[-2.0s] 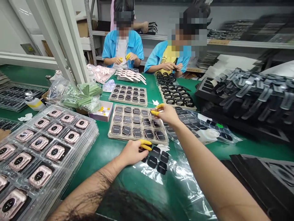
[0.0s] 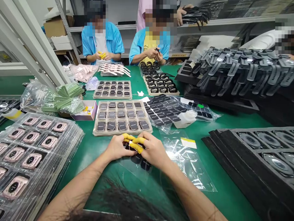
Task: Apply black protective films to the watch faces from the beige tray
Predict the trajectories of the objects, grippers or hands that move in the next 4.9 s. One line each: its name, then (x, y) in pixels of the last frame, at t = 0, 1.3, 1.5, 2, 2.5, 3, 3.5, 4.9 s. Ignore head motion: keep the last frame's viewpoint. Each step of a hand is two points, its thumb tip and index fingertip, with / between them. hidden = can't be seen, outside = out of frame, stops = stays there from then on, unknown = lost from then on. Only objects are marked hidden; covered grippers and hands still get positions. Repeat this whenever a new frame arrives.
square watch face with black screen: (130, 145) (128, 138) (126, 138) (127, 139) (130, 143) (130, 143) (130, 141) (127, 138)
clear sheet of black protective films: (139, 160) (138, 141) (138, 140) (139, 141) (141, 147) (140, 145) (138, 146) (136, 150)
left hand: (135, 154)/(134, 142) (132, 142)/(127, 132) (132, 142)/(126, 133) (132, 143)/(127, 133) (134, 150)/(132, 138) (134, 148)/(132, 138) (133, 147)/(131, 136) (133, 144)/(129, 132)
right hand: (133, 145)/(132, 145) (145, 136)/(145, 127) (144, 138)/(147, 125) (145, 136)/(147, 125) (147, 131)/(146, 127) (146, 133)/(146, 130) (144, 136)/(145, 129) (152, 132)/(151, 129)

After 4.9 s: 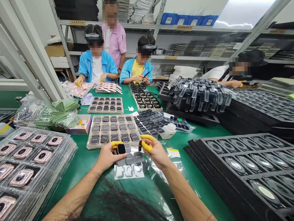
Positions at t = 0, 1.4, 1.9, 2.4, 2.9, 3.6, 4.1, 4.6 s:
square watch face with black screen: (121, 149) (126, 155) (126, 155) (126, 155) (126, 154) (125, 156) (126, 156) (130, 152)
single black protective film: (140, 146) (126, 155) (126, 155) (126, 154) (126, 154) (125, 156) (126, 156) (130, 152)
left hand: (126, 155)/(123, 144) (129, 161)/(128, 149) (129, 162)/(128, 149) (129, 161)/(128, 149) (129, 161)/(128, 149) (129, 163)/(127, 152) (130, 164)/(128, 152) (129, 162)/(128, 147)
right hand: (142, 142)/(142, 140) (126, 152)/(129, 150) (126, 151)/(129, 150) (126, 151)/(129, 149) (128, 149)/(130, 146) (123, 156)/(127, 153) (126, 154)/(127, 148) (129, 148)/(130, 144)

